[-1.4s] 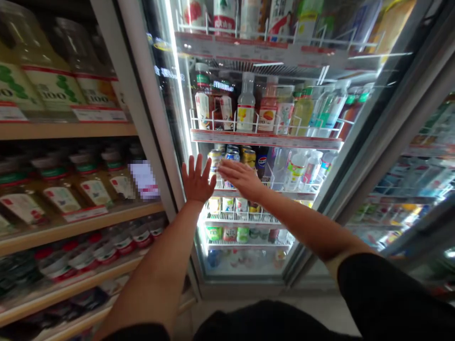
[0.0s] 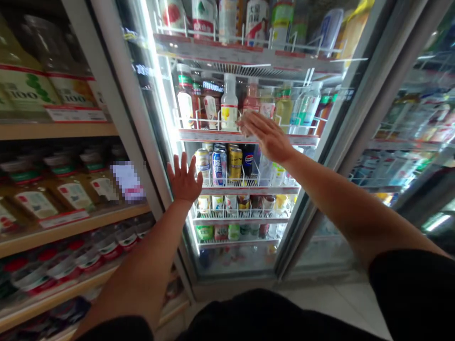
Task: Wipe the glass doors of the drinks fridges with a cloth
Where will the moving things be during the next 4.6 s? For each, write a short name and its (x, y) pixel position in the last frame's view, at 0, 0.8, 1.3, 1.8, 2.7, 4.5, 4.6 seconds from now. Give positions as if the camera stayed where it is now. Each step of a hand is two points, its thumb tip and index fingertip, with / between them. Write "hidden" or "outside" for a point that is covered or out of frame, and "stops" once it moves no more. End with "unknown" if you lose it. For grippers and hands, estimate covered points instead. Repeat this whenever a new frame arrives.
cream cloth with red-brown pattern: (249, 124) (272, 129) (263, 147) (260, 115) (280, 89) (275, 127) (274, 133)
left hand: (202, 173)/(195, 157) (271, 149)/(279, 134) (260, 151)/(266, 146) (260, 130)/(264, 116) (279, 107)/(286, 88) (280, 143)/(279, 128) (278, 149)/(280, 136)
right hand: (256, 135)/(239, 123) (283, 143)/(288, 124) (293, 139)/(296, 118) (285, 145)/(290, 122) (290, 142)/(289, 122) (292, 142)/(295, 122) (292, 142)/(295, 123)

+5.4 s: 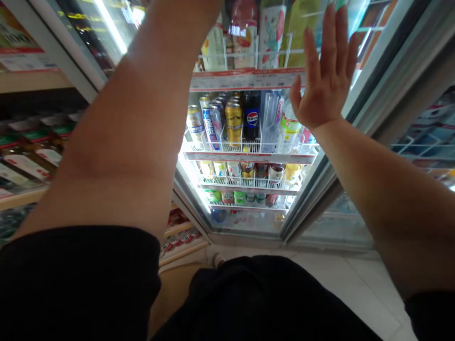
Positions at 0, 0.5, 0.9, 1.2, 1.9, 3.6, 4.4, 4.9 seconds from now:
cream cloth with red-brown pattern: hidden hidden (207, 68) outside hidden outside outside (145, 27)
right hand: (297, 75)/(307, 32) (296, 80)/(307, 32) (295, 82)/(306, 31) (294, 79)/(302, 29) (294, 85)/(306, 32) (298, 81)/(295, 39) (301, 80)/(300, 39) (297, 82)/(300, 40)

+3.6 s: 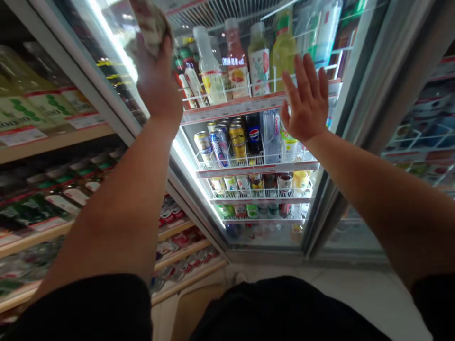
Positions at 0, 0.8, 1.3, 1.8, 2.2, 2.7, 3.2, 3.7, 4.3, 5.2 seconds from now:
cream cloth with red-brown pattern: (148, 28) (160, 64) (165, 85) (169, 101) (160, 89) (146, 72) (132, 54) (195, 143) (238, 4) (251, 148)
left hand: (156, 60)/(160, 32) (165, 91)/(171, 67) unknown

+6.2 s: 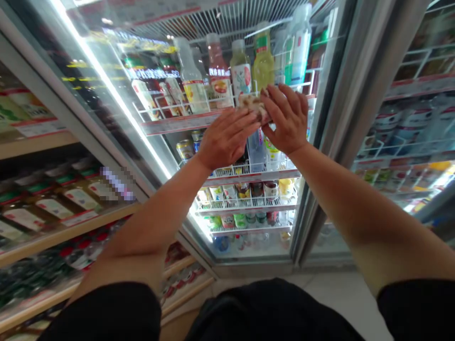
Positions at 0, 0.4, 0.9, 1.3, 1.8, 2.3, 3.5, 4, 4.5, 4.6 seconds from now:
cream cloth with red-brown pattern: (252, 106) (243, 119) (241, 111) (262, 43) (255, 6) (243, 39) (232, 30) (218, 38) (205, 47) (202, 49)
left hand: (245, 138)/(257, 123) (180, 122)/(167, 93) (181, 125)/(170, 96) (182, 125)/(170, 97) (183, 126)/(171, 97) (184, 124)/(170, 98) (182, 125)/(171, 97) stops
right hand: (262, 122)/(258, 96) (250, 138)/(244, 107) (248, 127)/(232, 121) (257, 80)/(245, 57) (254, 39)/(240, 11) (243, 80)/(228, 55) (234, 53)/(221, 33) unknown

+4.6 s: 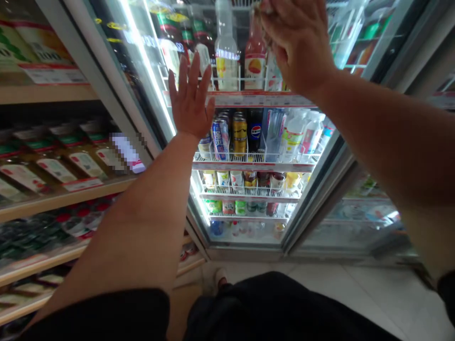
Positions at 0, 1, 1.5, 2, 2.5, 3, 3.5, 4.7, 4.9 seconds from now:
cream cloth with red-brown pattern: (266, 14) (237, 36) (309, 5) outside (300, 54) (249, 35) (294, 71) (216, 88) (221, 111)
left hand: (217, 100)/(208, 67) (216, 100)/(210, 69) (217, 102)/(208, 69) (216, 100)/(209, 71) (217, 100)/(206, 71) (211, 104)/(209, 74) (211, 103)/(208, 73) (219, 125)/(229, 112) (225, 135)/(227, 123)
right hand: (269, 37)/(255, 16) (238, 69)/(221, 48) (305, 17)/outside (223, 2)/outside (296, 75)/(282, 62) (249, 60)/(231, 34) (289, 92)/(273, 76) (222, 106)/(207, 63) (261, 104)/(246, 70)

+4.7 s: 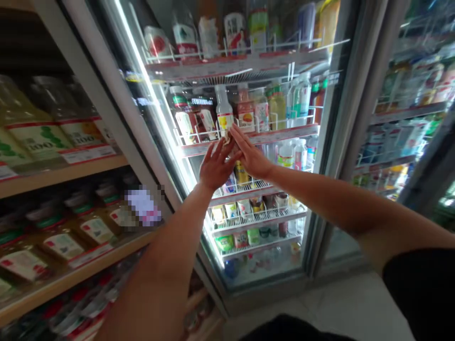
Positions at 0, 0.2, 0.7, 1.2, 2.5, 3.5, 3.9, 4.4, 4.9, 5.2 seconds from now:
cream cloth with red-brown pattern: (231, 139) (233, 153) (243, 122) (246, 146) (248, 151) (263, 141) (260, 151) (265, 160) (268, 158) (269, 166)
left hand: (234, 164)/(240, 152) (240, 171)/(239, 161) (253, 137)/(248, 127) (254, 158)/(251, 140) (260, 160)/(255, 144) (278, 159)/(277, 143) (239, 175)/(239, 161) (233, 177)/(228, 162) stops
right hand: (240, 151)/(227, 127) (266, 144)/(253, 125) (290, 142)/(282, 126) (293, 143)/(291, 124) (289, 145)/(288, 130) (276, 158)/(268, 139) (263, 164)/(253, 152) (272, 168)/(263, 160) (276, 165)/(268, 159) (277, 168)/(271, 163)

